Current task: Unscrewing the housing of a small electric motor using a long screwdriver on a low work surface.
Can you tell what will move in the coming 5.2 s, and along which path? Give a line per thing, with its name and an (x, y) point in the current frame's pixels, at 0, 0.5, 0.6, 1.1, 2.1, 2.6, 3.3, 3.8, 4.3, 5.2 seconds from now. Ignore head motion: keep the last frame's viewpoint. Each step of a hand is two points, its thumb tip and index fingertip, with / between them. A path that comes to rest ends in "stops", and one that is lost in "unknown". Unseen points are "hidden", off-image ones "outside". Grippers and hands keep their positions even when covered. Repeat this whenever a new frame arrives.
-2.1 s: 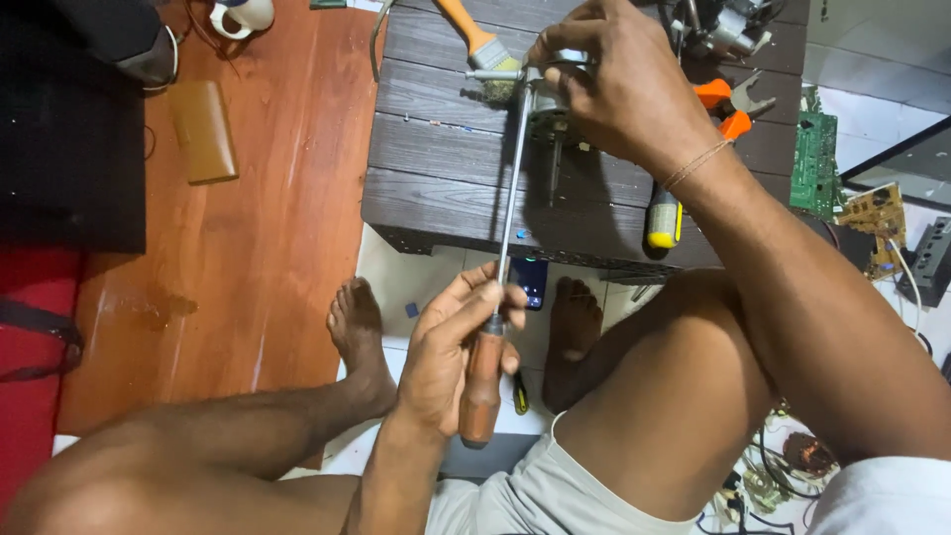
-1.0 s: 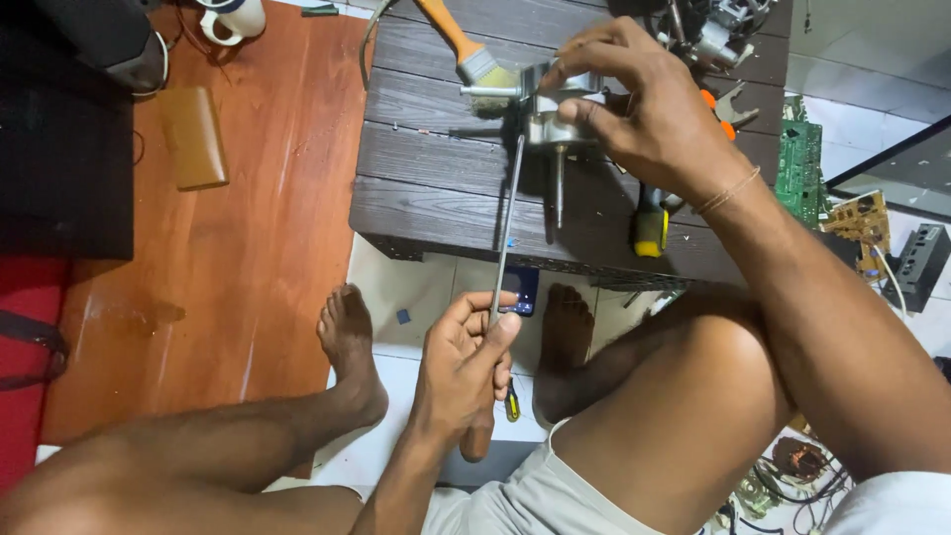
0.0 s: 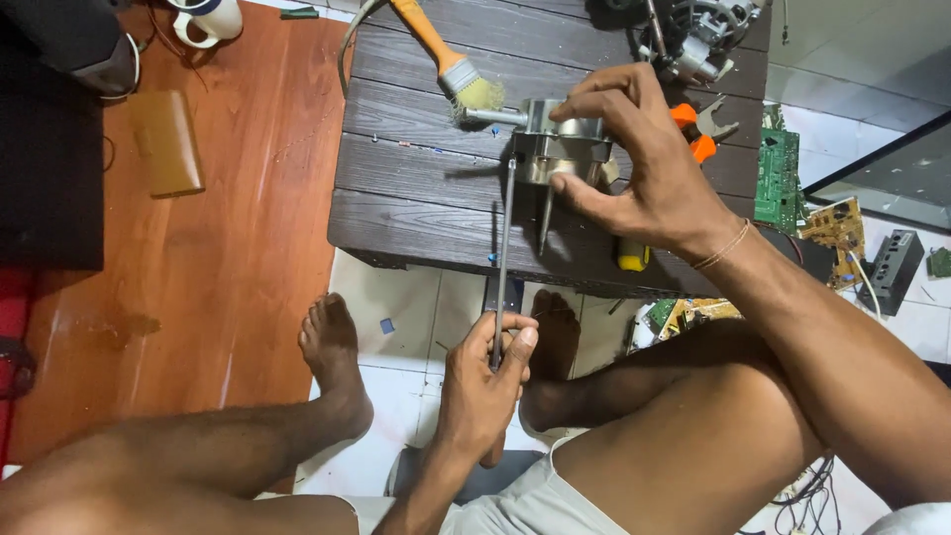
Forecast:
long wooden-handled screwdriver: (499, 312) (498, 327) (497, 336) (501, 434) (457, 298) (459, 294) (455, 290) stops
small silver electric motor: (562, 144) (557, 143) (555, 142) (547, 133) stops
left hand: (531, 339)/(535, 331) (525, 367)/(520, 333) (515, 387)/(496, 338) (492, 522)/(491, 457) (451, 369)/(435, 325) (452, 367)/(435, 321) (445, 360)/(430, 319) stops
right hand: (559, 177)/(557, 120) (548, 165)/(549, 129) (548, 161)/(547, 126) (544, 142)/(536, 112) (543, 112)/(543, 91) (542, 109)/(540, 91) stops

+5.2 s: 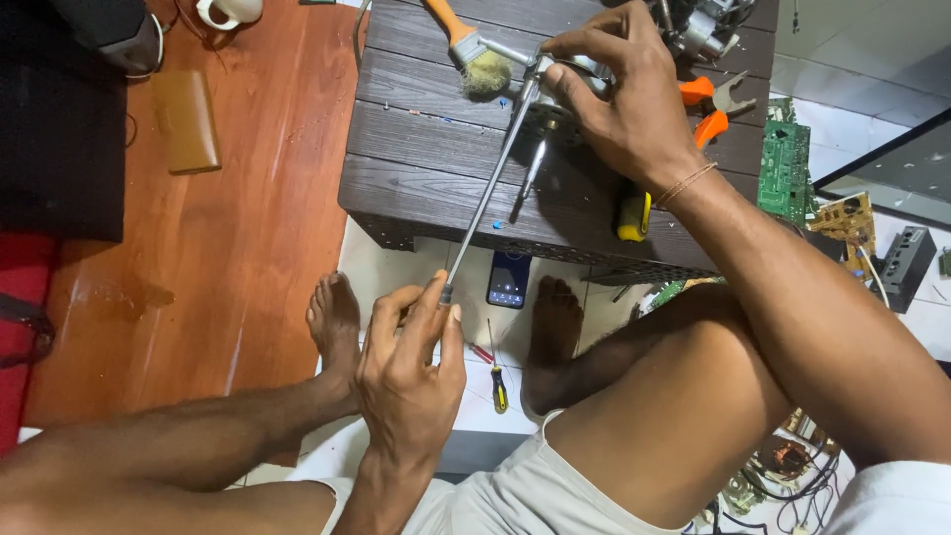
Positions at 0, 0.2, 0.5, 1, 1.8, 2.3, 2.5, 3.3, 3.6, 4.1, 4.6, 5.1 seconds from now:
long wooden-handled screwdriver: (462, 250) (460, 250) (457, 247) (477, 254) stops
left hand: (448, 318)/(439, 275) (442, 316)/(438, 274) (438, 312)/(435, 270) (471, 316)/(445, 292) (464, 322)/(426, 276) (469, 328)/(429, 280) (439, 310)/(425, 281) (464, 317)/(457, 308) (436, 310)/(450, 287) (444, 310)/(463, 293) stops

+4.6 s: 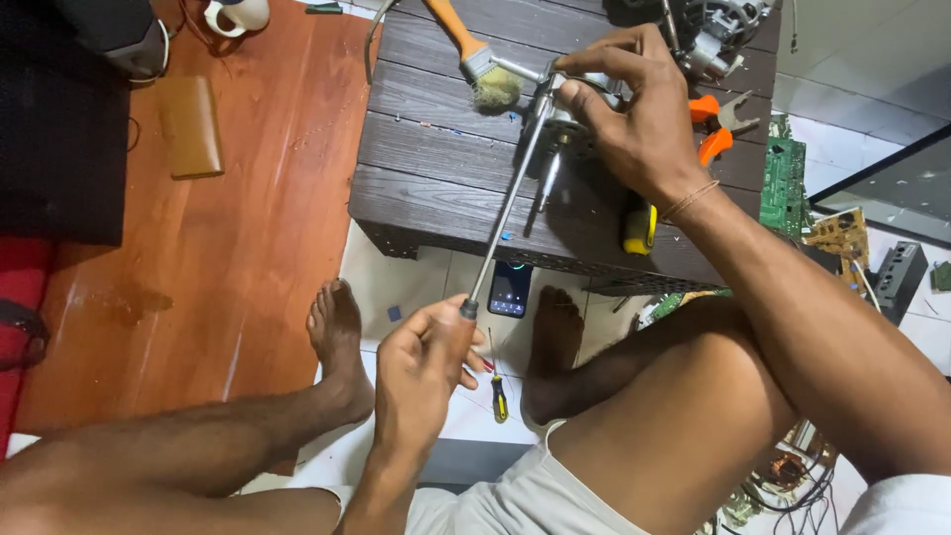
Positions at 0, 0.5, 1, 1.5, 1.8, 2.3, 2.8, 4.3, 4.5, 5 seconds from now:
long wooden-handled screwdriver: (486, 263) (483, 262) (484, 263) (491, 263) (495, 267) (504, 271) (504, 272) (514, 270) (512, 274) (491, 276)
left hand: (448, 317)/(465, 302) (444, 318)/(460, 302) (455, 321)/(460, 301) (467, 330)/(460, 297) (488, 340)/(462, 306) (475, 324)/(478, 300) (450, 312)/(484, 299) (479, 317)/(496, 289) (495, 318)/(505, 294) (513, 355)/(513, 383)

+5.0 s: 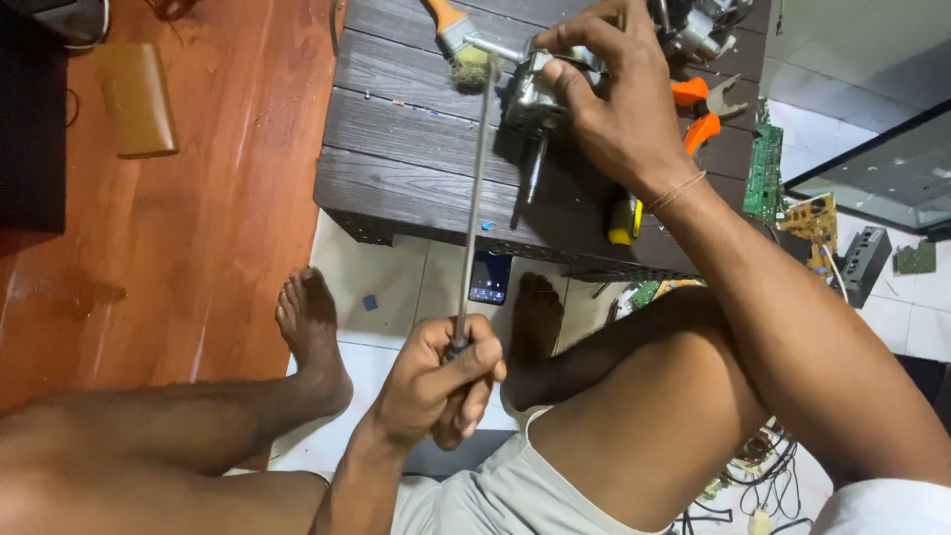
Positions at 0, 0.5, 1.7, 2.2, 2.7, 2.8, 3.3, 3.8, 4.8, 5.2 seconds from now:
long wooden-handled screwdriver: (470, 260) (462, 108) (384, 115) (395, 113) (403, 105) (401, 110) (464, 107) (487, 98) (501, 101) (484, 97)
small silver electric motor: (551, 95) (553, 87) (553, 87) (552, 81) (554, 77) (555, 78) (547, 54) (569, 51) (561, 47) (552, 41)
small metal screw: (530, 77) (525, 79) (497, 123) stops
left hand: (492, 342)/(493, 370) (523, 109)/(490, 90) (416, 119)/(419, 121) (425, 117)/(427, 121) (431, 119)/(433, 114) (432, 123)/(433, 113) (539, 147)/(505, 126) (551, 140)/(527, 113) (530, 151)/(527, 140) (521, 149)/(517, 135)
right hand: (554, 65)/(545, 51) (548, 60)/(543, 49) (552, 46)/(561, 33) (493, 89)/(493, 92) (514, 69)/(515, 37) (554, 73)/(575, 14) (565, 136)/outside (586, 106)/outside (580, 100)/(606, 20) (568, 111)/(600, 26)

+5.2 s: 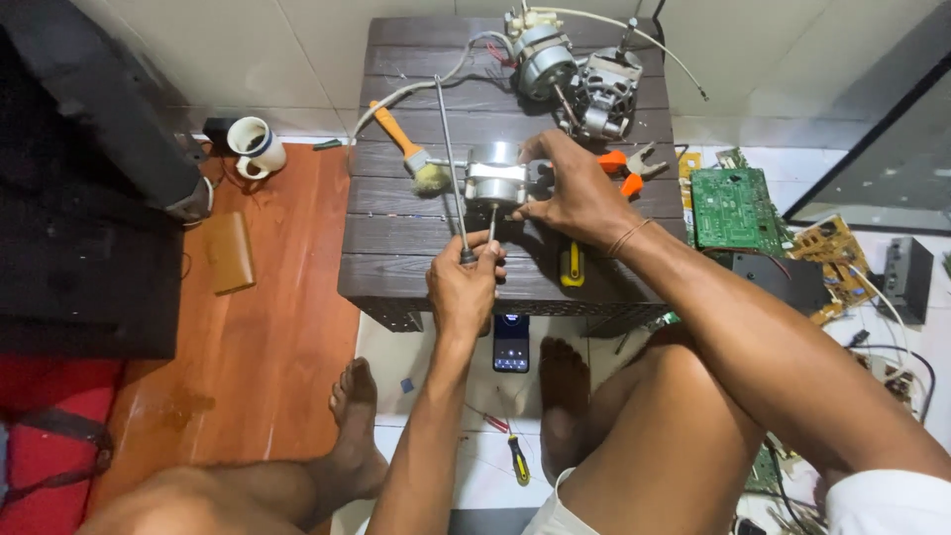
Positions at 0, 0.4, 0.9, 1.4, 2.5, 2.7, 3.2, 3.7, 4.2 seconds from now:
long wooden-handled screwdriver: (461, 220) (452, 217) (468, 221) (470, 223) (472, 232) (464, 230) (472, 229) (500, 255) (492, 250)
small silver electric motor: (496, 177) (502, 178) (506, 180) (509, 174) (531, 205) (528, 201) (539, 184) (522, 201) (510, 210)
left hand: (493, 250)/(491, 240) (484, 243)/(485, 233) (496, 246)/(492, 235) (497, 249)/(496, 229) (513, 262)/(511, 258) (514, 252)/(509, 256) (531, 243)/(520, 257) (554, 283)/(536, 281) (541, 267)/(526, 276)
right hand: (523, 217)/(526, 162) (530, 198)/(531, 164) (520, 188)/(518, 160) (517, 174)/(518, 148) (515, 205)/(516, 170) (513, 202)/(512, 162) (535, 201)/(539, 145) (528, 248)/(516, 163) (519, 236)/(514, 171)

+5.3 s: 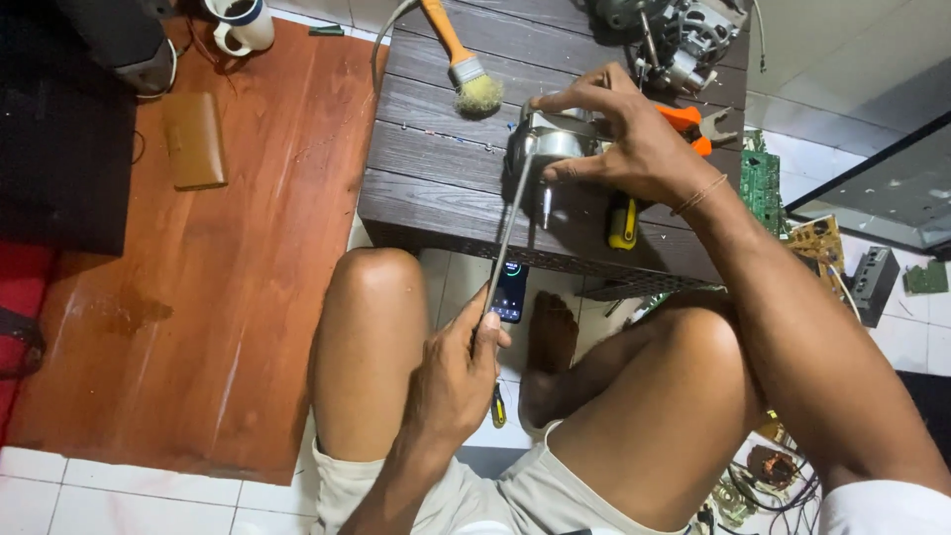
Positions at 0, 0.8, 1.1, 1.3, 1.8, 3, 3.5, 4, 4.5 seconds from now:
left hand: (492, 322)/(494, 289) (482, 325)/(479, 280) (485, 324)/(483, 281) (486, 322)/(482, 282) (486, 322)/(480, 282) (484, 314)/(496, 289) (493, 314)/(491, 298) (490, 306)/(506, 286) (497, 294)/(513, 286)

